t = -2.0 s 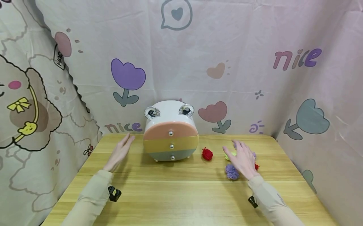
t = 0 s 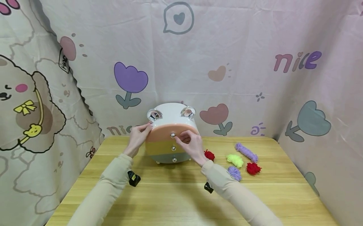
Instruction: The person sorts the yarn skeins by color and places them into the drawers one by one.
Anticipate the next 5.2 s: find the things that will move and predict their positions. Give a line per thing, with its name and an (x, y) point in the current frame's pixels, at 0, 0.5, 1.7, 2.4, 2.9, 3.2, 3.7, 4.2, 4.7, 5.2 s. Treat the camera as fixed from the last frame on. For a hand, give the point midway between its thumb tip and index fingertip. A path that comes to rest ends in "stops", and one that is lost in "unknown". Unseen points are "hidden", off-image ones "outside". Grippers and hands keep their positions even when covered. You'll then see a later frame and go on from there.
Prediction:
peach-pink drawer with silver knob: (172, 133) (172, 133) (172, 133) (172, 134) (173, 137) (172, 140) (172, 143) (172, 146) stops
right hand: (173, 139) (169, 138) (168, 137) (169, 138) (169, 142) (168, 144) (169, 149) (169, 153) (169, 156) (169, 156)

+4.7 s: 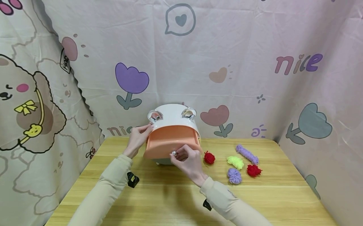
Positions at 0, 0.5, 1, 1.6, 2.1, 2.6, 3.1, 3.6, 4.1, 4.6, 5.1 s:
right hand: (169, 157) (169, 157) (170, 158) (188, 160) (215, 158) (230, 163) (235, 170) (235, 172) (232, 177) stops

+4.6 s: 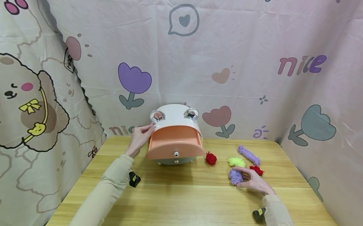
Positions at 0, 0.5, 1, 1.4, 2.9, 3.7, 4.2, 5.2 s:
round purple yarn ball: (236, 177) (236, 177) (235, 177) (234, 175) (221, 141) (199, 126) (181, 123) (161, 140)
right hand: (233, 179) (231, 179) (231, 178) (231, 176) (219, 143) (197, 126) (179, 124) (168, 126)

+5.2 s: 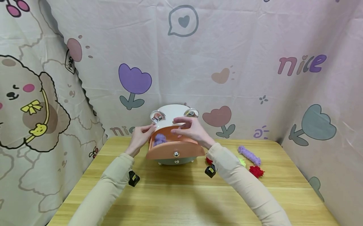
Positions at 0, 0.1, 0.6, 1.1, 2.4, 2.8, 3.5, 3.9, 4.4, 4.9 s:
right hand: (168, 126) (170, 126) (182, 123) (202, 124) (251, 146) (254, 152) (255, 159) stops

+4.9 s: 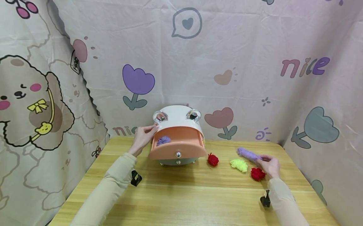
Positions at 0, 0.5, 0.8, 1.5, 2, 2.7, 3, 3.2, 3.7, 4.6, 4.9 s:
long purple yarn skein: (250, 155) (246, 148) (241, 142) (235, 132) (225, 128) (205, 132) (198, 134) (195, 135) (191, 134) (183, 134) (183, 134)
right hand: (257, 161) (253, 153) (248, 147) (243, 138) (234, 134) (216, 137) (208, 138) (204, 138) (196, 138) (199, 139) (198, 142)

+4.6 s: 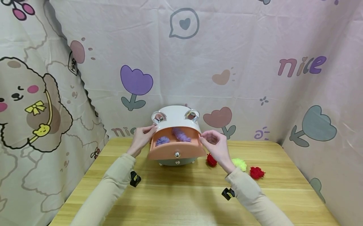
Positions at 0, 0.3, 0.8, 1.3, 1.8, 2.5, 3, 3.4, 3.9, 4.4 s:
peach-pink drawer with silver knob: (177, 150) (177, 150) (177, 150) (177, 150) (176, 150) (177, 147) (177, 144) (177, 140) (176, 137) (176, 136)
right hand: (197, 138) (196, 142) (183, 155) (175, 158) (173, 158) (174, 154) (174, 148) (173, 144) (172, 141) (172, 140)

